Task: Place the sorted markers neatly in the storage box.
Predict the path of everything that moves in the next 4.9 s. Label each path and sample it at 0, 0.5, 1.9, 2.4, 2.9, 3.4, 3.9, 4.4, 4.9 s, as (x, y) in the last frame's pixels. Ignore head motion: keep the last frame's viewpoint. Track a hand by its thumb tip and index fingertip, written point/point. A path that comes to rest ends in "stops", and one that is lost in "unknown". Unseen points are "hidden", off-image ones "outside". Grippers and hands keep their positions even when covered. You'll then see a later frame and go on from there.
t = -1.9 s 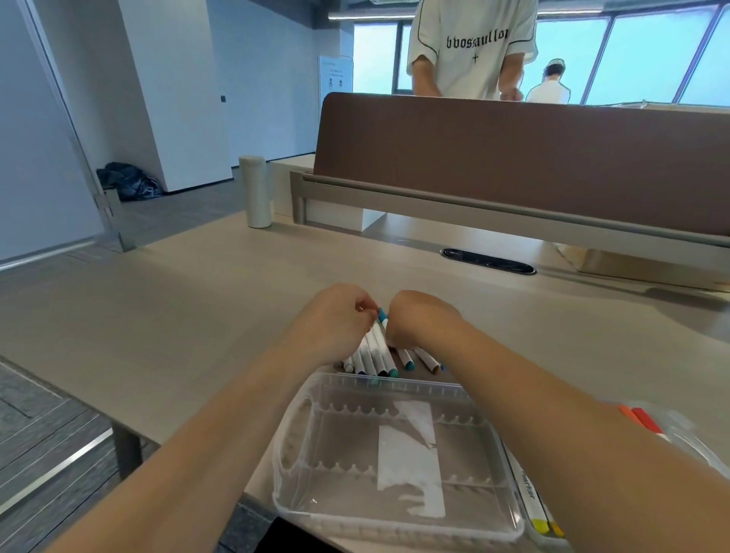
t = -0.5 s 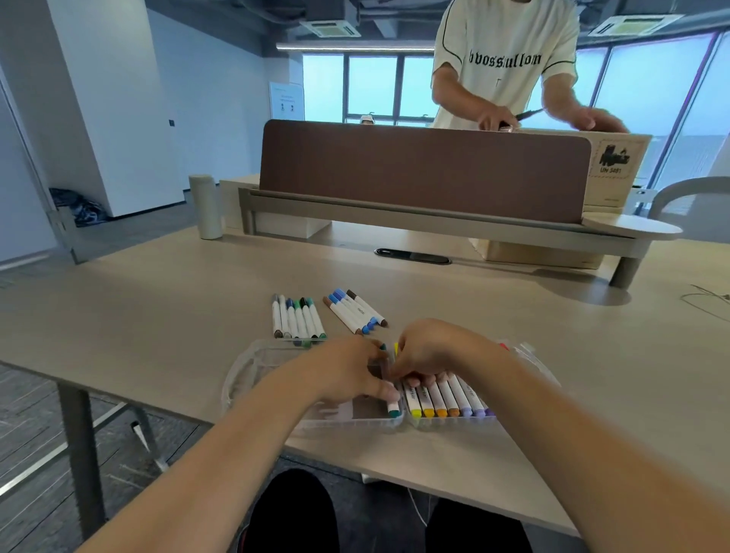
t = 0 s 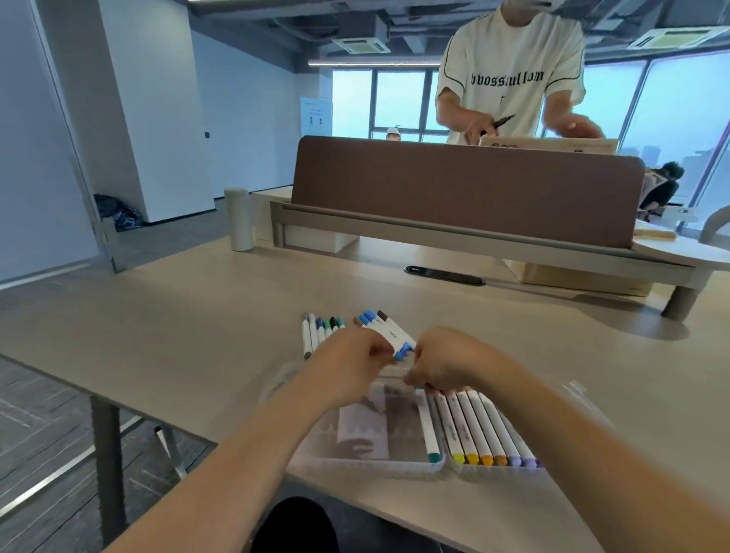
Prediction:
turquoise marker: (327, 327) (327, 327) (377, 354) (417, 425) (416, 427) stops
green marker: (334, 325) (334, 325) (334, 325) (334, 325) (334, 325) (334, 325) (334, 325) (344, 331) (398, 412)
left hand: (388, 353)/(395, 357) (308, 301)/(322, 310) (355, 332)/(358, 326) (408, 393)/(410, 391) (426, 428)/(424, 400) (338, 317)/(347, 323) (300, 314)/(308, 322) (315, 317)/(320, 325) (376, 375)/(394, 363)
right hand: (406, 377)/(423, 384) (331, 334)/(342, 336) (378, 351)/(388, 357) (419, 394)/(432, 413) (412, 403)/(432, 411) (356, 347)/(365, 347) (338, 330)/(338, 336) (338, 323)/(352, 330) (398, 393)/(405, 412)

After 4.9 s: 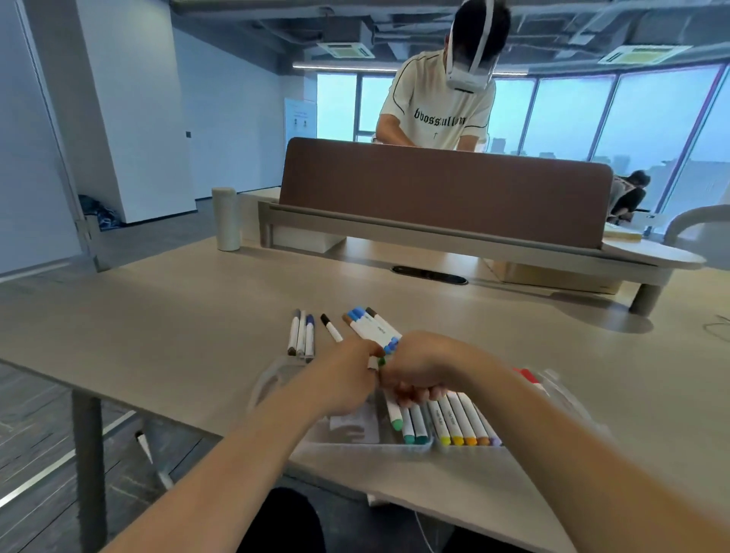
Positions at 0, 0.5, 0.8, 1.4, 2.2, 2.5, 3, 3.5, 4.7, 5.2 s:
green marker: (390, 399) (393, 412) stops
navy blue marker: (309, 336) (309, 336) (309, 336) (309, 336) (309, 336) (312, 338) (316, 341) (349, 347) (380, 417) (381, 417)
left hand: (368, 367)/(385, 356) (408, 409)/(384, 384) (411, 414)/(385, 400) (408, 411)/(393, 354) (409, 412)/(404, 392) (335, 322)/(340, 330) (290, 300)/(291, 315) (325, 316)/(328, 321) (396, 397)/(384, 399) (369, 303)/(372, 313)
right hand: (389, 383)/(397, 400) (390, 390)/(408, 402) (389, 388)/(406, 402) (381, 389)/(406, 401) (393, 392)/(415, 402) (358, 354)/(375, 352) (321, 338)/(325, 341) (347, 335)/(356, 343) (383, 393)/(397, 401) (385, 326)/(390, 325)

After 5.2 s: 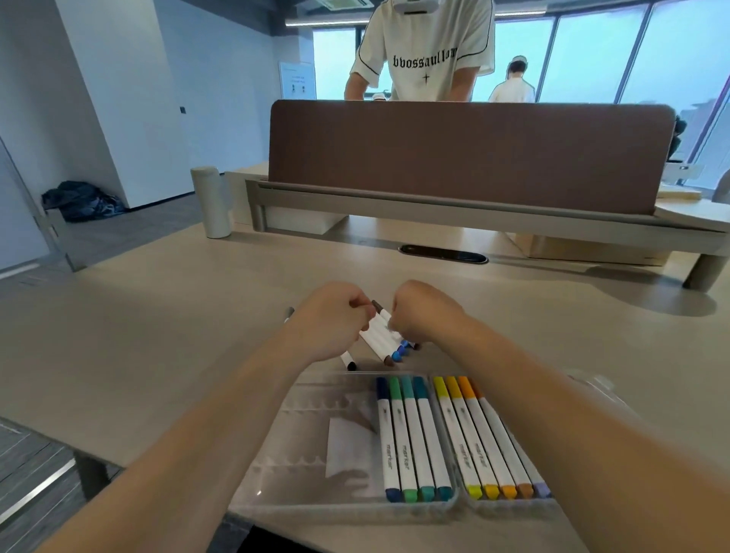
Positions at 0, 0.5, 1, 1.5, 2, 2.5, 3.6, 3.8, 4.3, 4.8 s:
royal blue marker: (390, 337) (381, 339) (376, 375) (373, 451) (374, 445) stops
medium blue marker: (381, 341) (381, 341) (381, 341) (381, 341) (381, 341) (381, 341) (354, 441) (357, 449) (358, 446) (359, 441)
left hand: (370, 303)/(374, 315) (355, 304)/(358, 319) (349, 341)/(357, 343) (375, 440)/(379, 419) (384, 450)/(374, 435) (345, 316)/(360, 327) (336, 394)/(360, 387) (357, 437)/(340, 439) (365, 420)/(357, 417) (360, 319)/(369, 311)
right hand: (393, 324)/(398, 323) (378, 321)/(384, 322) (378, 360)/(388, 376) (372, 408)/(396, 434) (372, 416)/(400, 433) (377, 336)/(386, 339) (355, 416)/(373, 450) (355, 411)/(384, 438) (365, 415)/(386, 436) (389, 327)/(396, 325)

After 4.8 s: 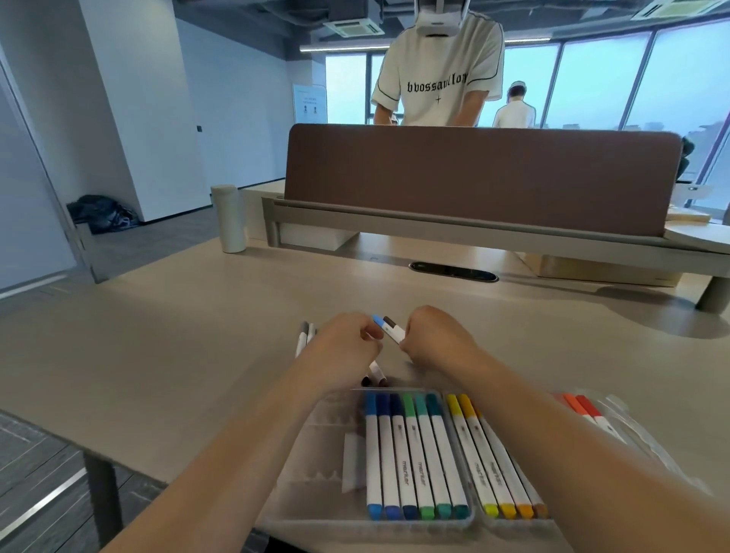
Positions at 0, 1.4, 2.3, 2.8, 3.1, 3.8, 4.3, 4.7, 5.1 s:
light blue marker: (391, 332) (360, 448) (360, 457) stops
dark brown marker: (396, 327) (396, 327) (396, 327) (396, 327) (396, 327) (405, 344) (351, 431) (351, 451) (351, 454)
left hand: (375, 335)/(384, 327) (355, 440)/(360, 444) (373, 466)/(357, 450) (348, 342)/(346, 354) (357, 334)/(361, 341) (384, 327)/(384, 329) (330, 378)/(342, 369) (347, 478)/(353, 431) (350, 488)/(352, 440)
right hand: (402, 343)/(409, 341) (359, 412)/(382, 446) (363, 433)/(387, 452) (368, 350)/(379, 353) (376, 343)/(382, 344) (399, 335)/(409, 338) (345, 440)/(356, 459) (338, 438)/(368, 457) (336, 446)/(370, 457)

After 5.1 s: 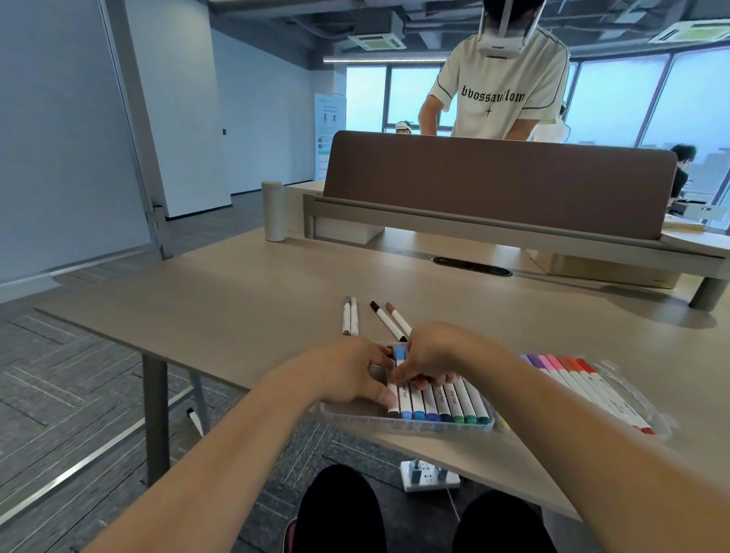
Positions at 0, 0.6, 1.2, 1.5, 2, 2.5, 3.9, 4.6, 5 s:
light brown marker: (399, 319) (399, 319) (393, 335) (382, 380) (380, 386) stops
gray marker: (347, 316) (347, 316) (347, 316) (347, 316) (347, 316) (347, 316) (366, 368) (369, 392) (367, 391)
left hand: (401, 401)/(398, 375) (389, 298)/(393, 307) (377, 314)/(381, 318) (364, 354)/(383, 346) (397, 395)/(384, 381) (372, 345)/(372, 332) (353, 344)/(362, 329) (374, 390)/(383, 365) (349, 315)/(352, 320)
right hand: (386, 377)/(415, 383) (402, 319)/(418, 318) (390, 329)/(399, 342) (380, 363)/(391, 380) (378, 369)/(402, 381) (376, 348)/(398, 360) (355, 350)/(370, 364) (370, 370)/(392, 375) (373, 334)/(385, 343)

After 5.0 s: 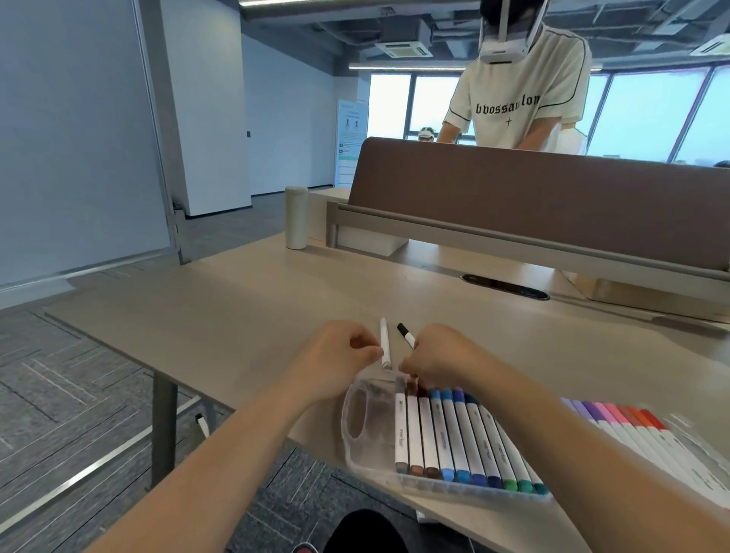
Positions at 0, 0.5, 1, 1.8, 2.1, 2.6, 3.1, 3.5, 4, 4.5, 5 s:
white marker: (384, 342) (383, 341) (393, 392) (387, 434) stops
black marker: (407, 335) (407, 335) (407, 335) (407, 335) (407, 335) (419, 350) (403, 375) (377, 423) (374, 425) (386, 449) (386, 449)
left hand: (379, 343)/(381, 349) (367, 331)/(370, 337) (362, 369)/(379, 343) (397, 432)/(398, 397) (404, 366)/(407, 359) (397, 329)/(402, 326) (386, 357)/(384, 336) (372, 400)/(377, 415) (377, 425)/(376, 419) (435, 387)/(428, 388) (674, 482)/(648, 468)
right hand: (404, 365)/(418, 376) (377, 351)/(390, 352) (385, 387)/(405, 408) (388, 409)/(415, 417) (405, 378)/(430, 397) (414, 349)/(426, 345) (399, 365)/(413, 381) (371, 399)/(398, 423) (375, 407)/(396, 418) (432, 391)/(460, 414) (728, 461)/(722, 464)

